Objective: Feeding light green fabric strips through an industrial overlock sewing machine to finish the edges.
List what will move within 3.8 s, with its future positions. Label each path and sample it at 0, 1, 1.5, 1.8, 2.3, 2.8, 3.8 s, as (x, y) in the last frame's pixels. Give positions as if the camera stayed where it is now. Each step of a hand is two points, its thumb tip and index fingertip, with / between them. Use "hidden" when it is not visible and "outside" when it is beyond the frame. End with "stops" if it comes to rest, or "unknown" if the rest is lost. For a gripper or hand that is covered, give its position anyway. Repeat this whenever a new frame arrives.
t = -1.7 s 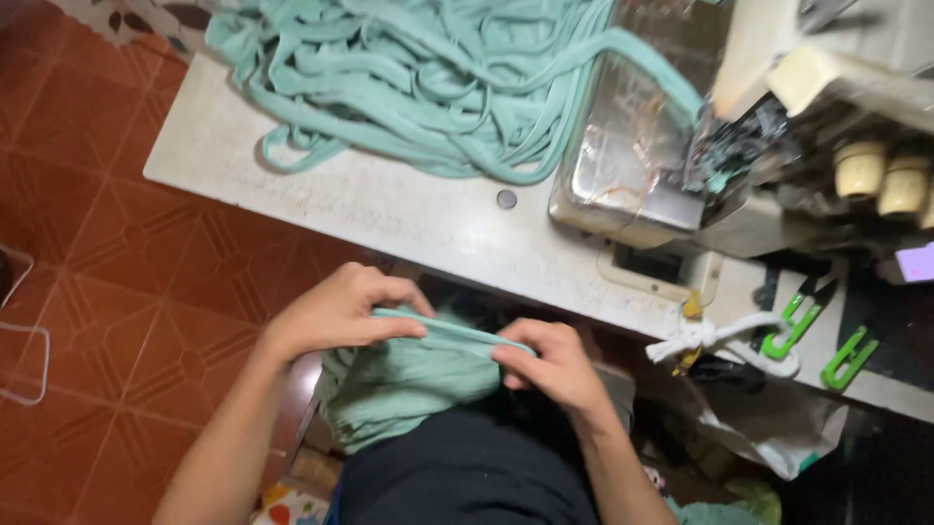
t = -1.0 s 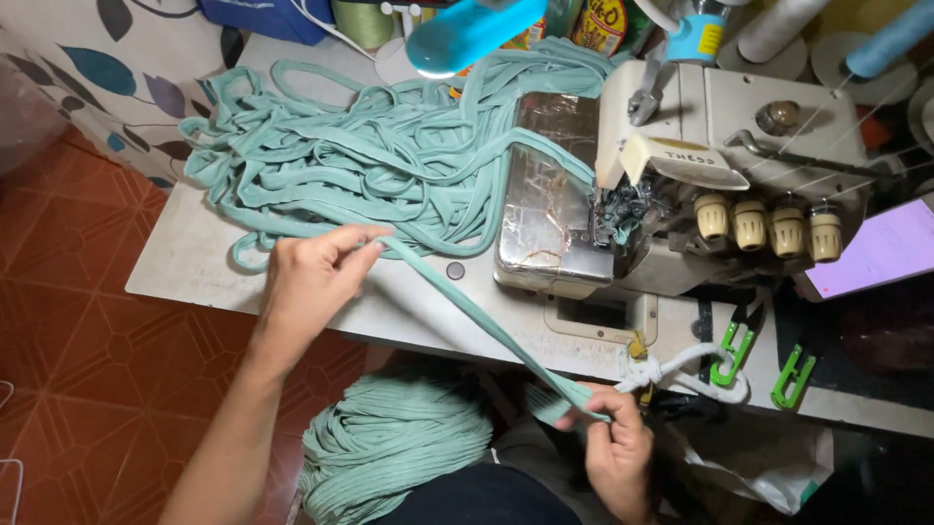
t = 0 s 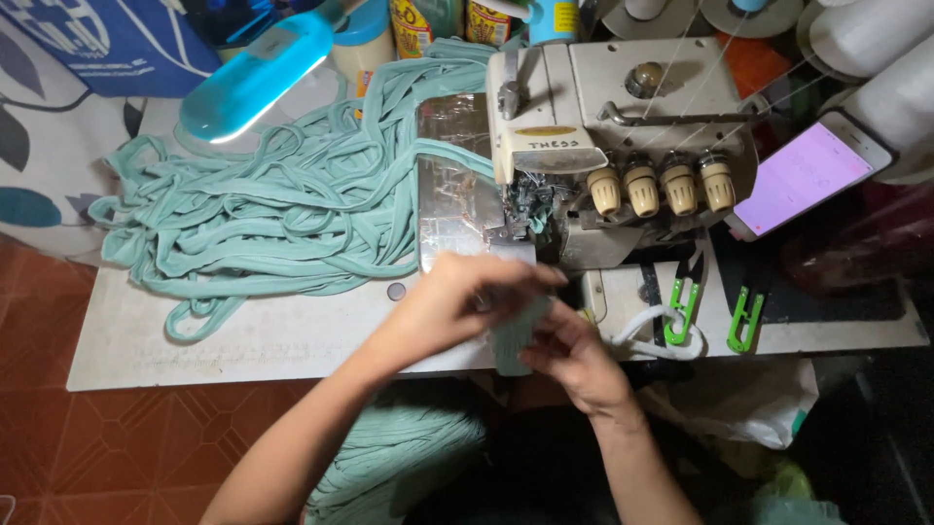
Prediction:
light green fabric strip: (514, 335) (549, 351) (556, 351) (552, 355) (515, 372) (527, 361) (520, 299)
left hand: (530, 305)/(554, 292) (436, 277)/(450, 268) (460, 263)/(455, 261) (429, 248)/(449, 251) (464, 311)/(512, 264) (495, 295)/(515, 244) (486, 305)/(507, 262)
right hand: (513, 359)/(517, 310) (599, 423)/(627, 410) (637, 420)/(644, 428) (616, 423)/(628, 429) (522, 454)/(539, 461) (533, 453)/(529, 456) (525, 331)/(522, 331)

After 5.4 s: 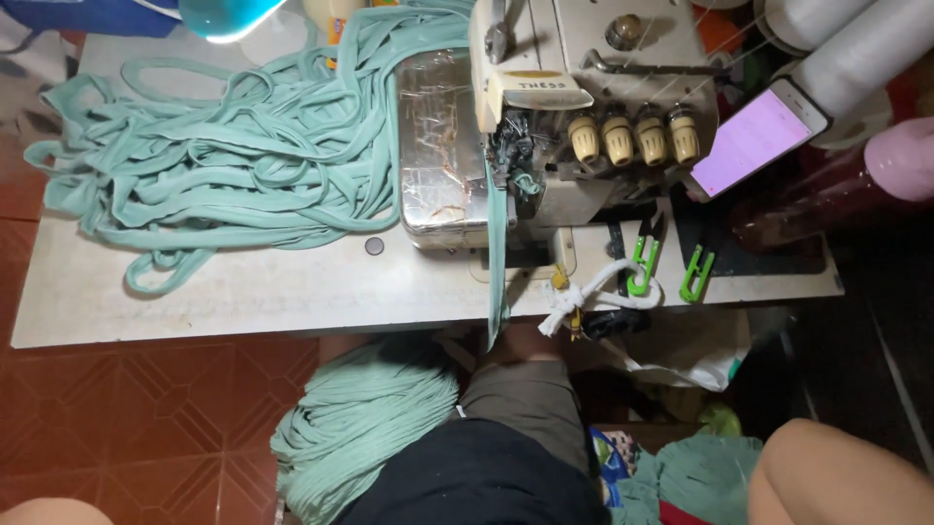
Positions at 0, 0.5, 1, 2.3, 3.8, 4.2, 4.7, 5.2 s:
light green fabric strip: (496, 255) (496, 255) (496, 255) (504, 307) (510, 266) (506, 249) (506, 226) (505, 242)
right hand: (683, 201)/(687, 182) (856, 272)/(851, 229) (651, 304)/(643, 284) (494, 444)/(487, 432) (510, 397)/(512, 409) (505, 332)/(496, 346) (502, 257)/(498, 255) (501, 323)/(498, 315)

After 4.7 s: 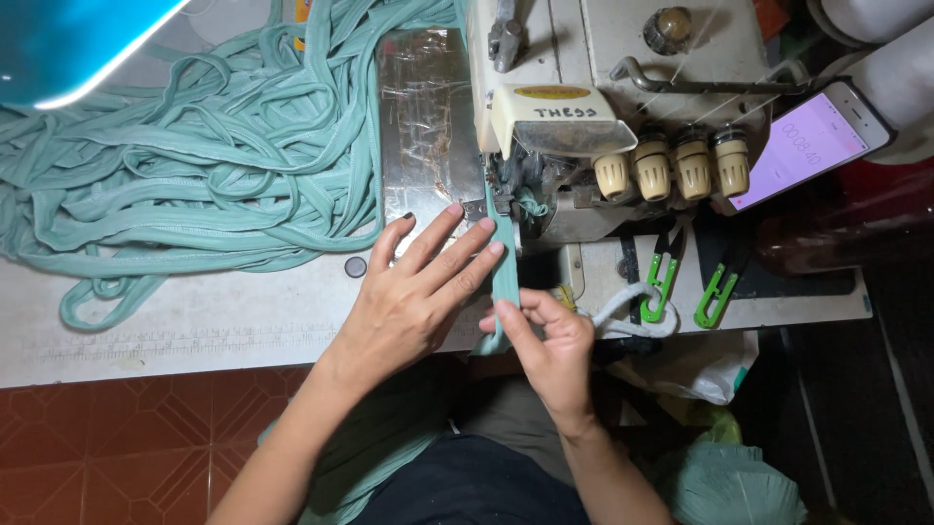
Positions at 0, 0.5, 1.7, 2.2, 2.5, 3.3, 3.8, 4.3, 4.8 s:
light green fabric strip: (505, 270) (502, 278) (497, 324) (496, 315) (505, 296) (502, 306) (500, 264) (499, 238) (430, 62)
left hand: (478, 286)/(499, 245) (440, 363)/(463, 333) (477, 479)/(483, 443) (477, 487)/(465, 418) (449, 353)/(473, 325) (458, 271)/(496, 249) (481, 304)/(509, 264) (468, 275)/(490, 255) (493, 268)/(519, 218)
right hand: (499, 305)/(494, 299) (497, 373)/(493, 361) (477, 490)/(488, 499) (481, 499)/(486, 504) (564, 486)/(548, 503) (500, 431)/(503, 390) (500, 342)/(492, 337) (499, 265)/(498, 301) (536, 250)/(524, 295)

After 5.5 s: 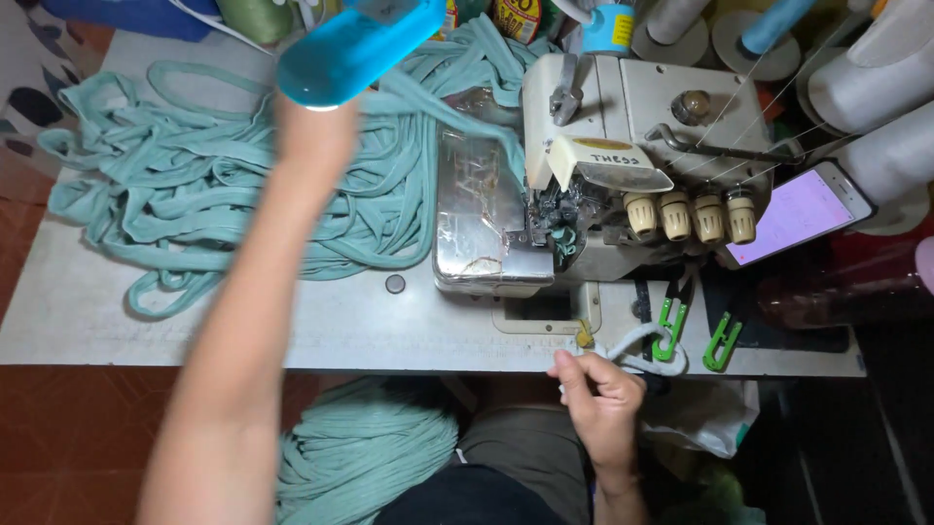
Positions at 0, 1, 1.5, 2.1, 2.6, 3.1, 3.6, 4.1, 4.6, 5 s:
light green fabric strip: (438, 109) (448, 189) stops
light green fabric strip: hidden hidden (364, 416) (334, 469) (413, 435) (410, 452) (343, 507) (278, 494) (544, 444) (535, 307)
left hand: (353, 100)/(356, 94) (342, 398)/(334, 400) (359, 415)/(364, 410) outside (402, 433)/(414, 432) (401, 497)/(406, 446) outside/(326, 517) outside (524, 464)/(513, 453) (531, 226)/(499, 220)
right hand: (560, 357)/(550, 375) (437, 453)/(437, 456) (371, 430)/(363, 379) (420, 408)/(404, 411) (441, 439)/(414, 430) (436, 466)/(417, 454) (416, 481)/(396, 475) (487, 431)/(471, 422) (486, 468)/(498, 376) (545, 372)/(537, 332)

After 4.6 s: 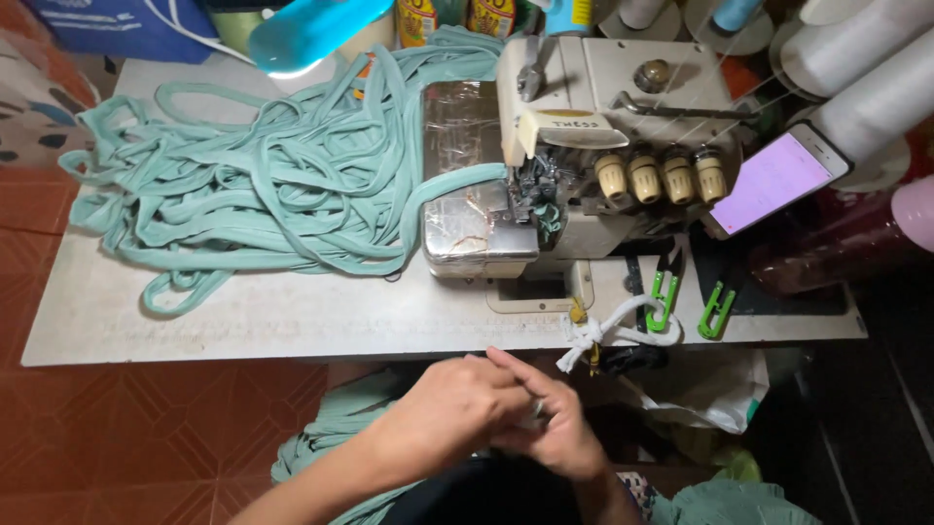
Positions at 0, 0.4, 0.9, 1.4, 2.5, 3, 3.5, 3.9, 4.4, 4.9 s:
light green fabric strip: (537, 413) (522, 284) (550, 295) (542, 296) (520, 318) (528, 310) (531, 289) (531, 270) (529, 261) (511, 310)
left hand: (517, 430)/(507, 421) (510, 205)/(479, 202) (469, 265)/(477, 226) (454, 239)/(455, 239) (483, 275)/(529, 230) (503, 280)/(520, 219) (485, 281)/(521, 224) (491, 283)/(529, 232) (518, 274)/(535, 229) (493, 362)/(511, 330)
right hand: (484, 440)/(492, 353) (537, 347)/(528, 311) (600, 377)/(604, 350) (611, 362)/(616, 355) (511, 405)/(527, 410) (524, 399)/(519, 413) (524, 359)/(541, 366) (532, 303)/(523, 309) (532, 271)/(522, 270) (514, 402)/(515, 394)

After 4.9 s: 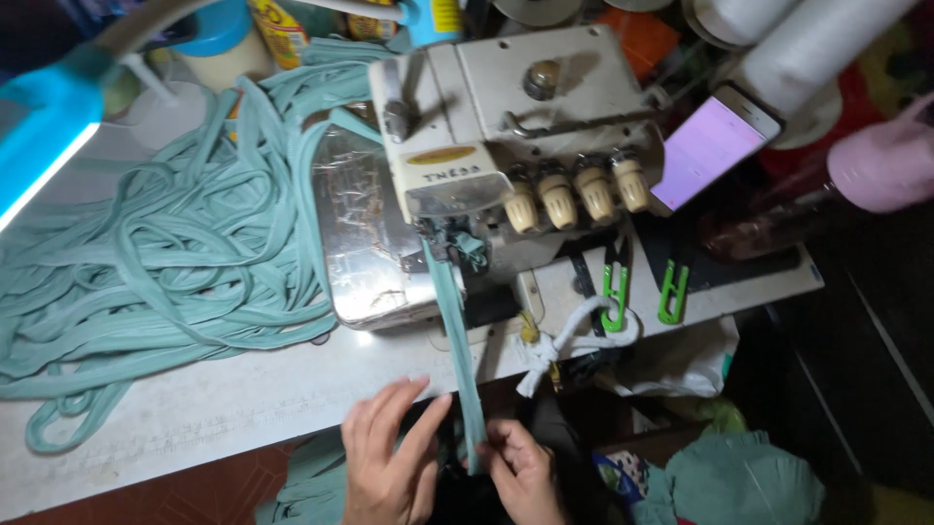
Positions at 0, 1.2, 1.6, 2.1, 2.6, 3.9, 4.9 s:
light green fabric strip: (458, 343) (466, 374) (467, 385) (467, 388) (455, 358) (464, 356) (461, 375)
left hand: (428, 443)/(442, 400) (475, 514)/(476, 485) outside/(466, 455) (415, 335)/(431, 305) (397, 332)/(432, 298) (419, 452)/(430, 415) (474, 515)/(470, 471)
right hand: (478, 444)/(479, 434) (484, 515)/(493, 521) outside outside (471, 445)/(481, 452) (481, 447)/(487, 426) (482, 518)/(491, 516)

